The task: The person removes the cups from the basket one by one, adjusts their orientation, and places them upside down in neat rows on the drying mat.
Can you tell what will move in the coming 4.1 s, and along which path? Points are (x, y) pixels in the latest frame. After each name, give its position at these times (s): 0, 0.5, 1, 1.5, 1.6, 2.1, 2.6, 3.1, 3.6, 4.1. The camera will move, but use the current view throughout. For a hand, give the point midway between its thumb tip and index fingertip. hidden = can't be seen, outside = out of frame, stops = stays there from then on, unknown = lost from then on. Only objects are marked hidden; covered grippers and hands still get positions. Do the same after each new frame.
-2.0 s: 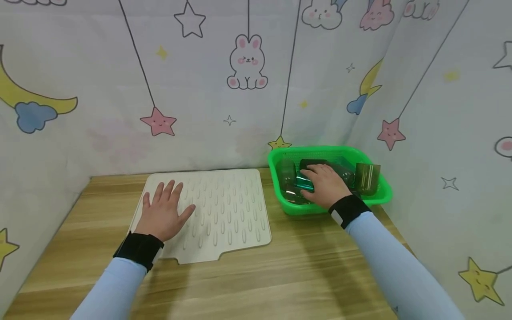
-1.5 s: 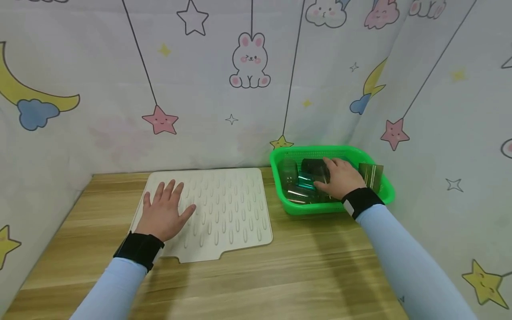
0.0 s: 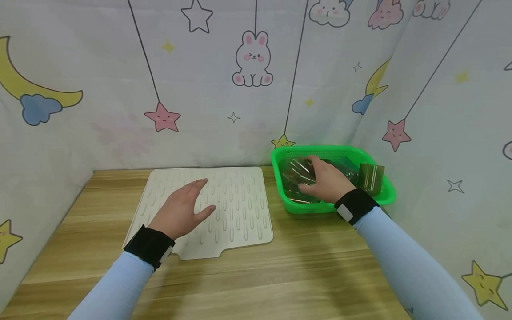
amber translucent cup: (302, 172) (282, 185) (270, 194) (262, 200) (260, 202) (256, 205) (252, 208) (248, 204) (248, 198) (251, 199)
left hand: (207, 193) (219, 195) (228, 196) (240, 199) (241, 200) (244, 206) (244, 209) (237, 206) (239, 203) (241, 204)
right hand: (298, 172) (277, 184) (266, 192) (260, 196) (258, 197) (251, 201) (248, 201) (251, 195) stops

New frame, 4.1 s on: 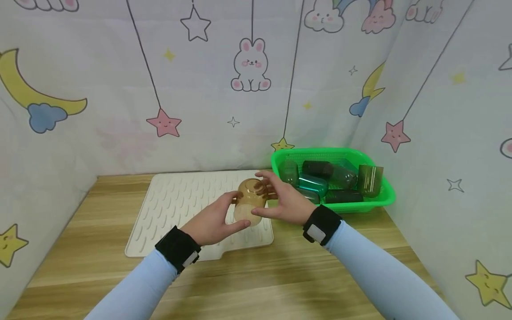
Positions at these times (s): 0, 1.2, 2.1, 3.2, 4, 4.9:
amber translucent cup: (250, 201) (250, 205) (226, 194) (175, 174) (164, 172) (164, 175)
left hand: (241, 206) (246, 195) (222, 184) (169, 164) (157, 164) (156, 167)
right hand: (249, 193) (246, 198) (254, 188) (259, 192) stops

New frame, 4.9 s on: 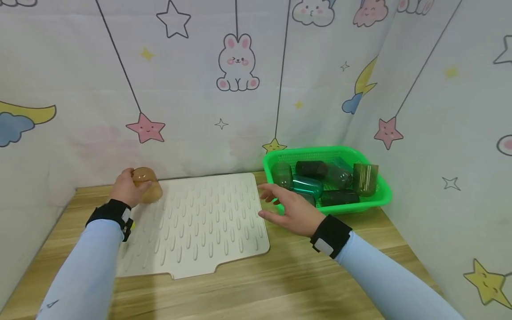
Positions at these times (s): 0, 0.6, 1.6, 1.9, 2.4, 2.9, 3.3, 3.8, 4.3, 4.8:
pink translucent cup: (306, 199) (306, 199) (306, 199) (306, 199) (306, 199) (306, 199) (306, 199) (306, 199) (294, 204) (292, 202)
left hand: (140, 175) (139, 176) (142, 170) (159, 169) (187, 182) (195, 189) (196, 190) (199, 191) (201, 193) unknown

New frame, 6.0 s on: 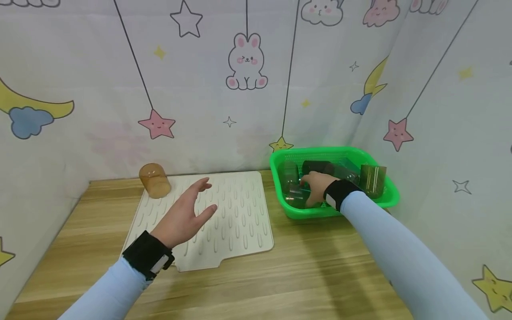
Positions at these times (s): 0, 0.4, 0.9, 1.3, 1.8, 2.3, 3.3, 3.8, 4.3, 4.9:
pink translucent cup: (301, 196) (302, 190) (301, 186) (296, 186) (283, 196) (270, 204) (260, 215) (256, 213) (255, 207) (252, 208)
right hand: (298, 194) (302, 190) (303, 186) (297, 186) (282, 194) (270, 201) (259, 211) (254, 208) (255, 201) (253, 200)

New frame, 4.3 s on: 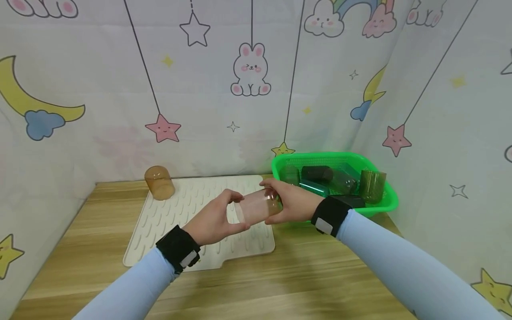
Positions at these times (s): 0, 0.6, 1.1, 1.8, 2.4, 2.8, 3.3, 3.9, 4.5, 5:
pink translucent cup: (258, 207) (255, 208) (253, 206) (251, 203) (251, 204) (250, 207) (249, 208) (245, 205) (223, 193) (199, 179)
left hand: (242, 211) (241, 215) (242, 217) (242, 215) (241, 200) (243, 197) (247, 200) (243, 196) (217, 182) (195, 169)
right hand: (258, 202) (256, 202) (252, 198) (250, 197) (248, 198) (246, 202) (246, 203) (248, 200) (252, 199) (253, 198)

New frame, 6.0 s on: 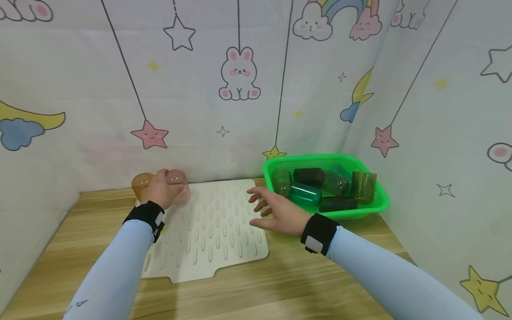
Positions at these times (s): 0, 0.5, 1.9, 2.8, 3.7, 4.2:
left hand: (173, 177) (172, 178) (171, 182) (186, 181) (208, 192) (210, 194)
right hand: (244, 207) (244, 209) (242, 211) (254, 201) (290, 181) (307, 185)

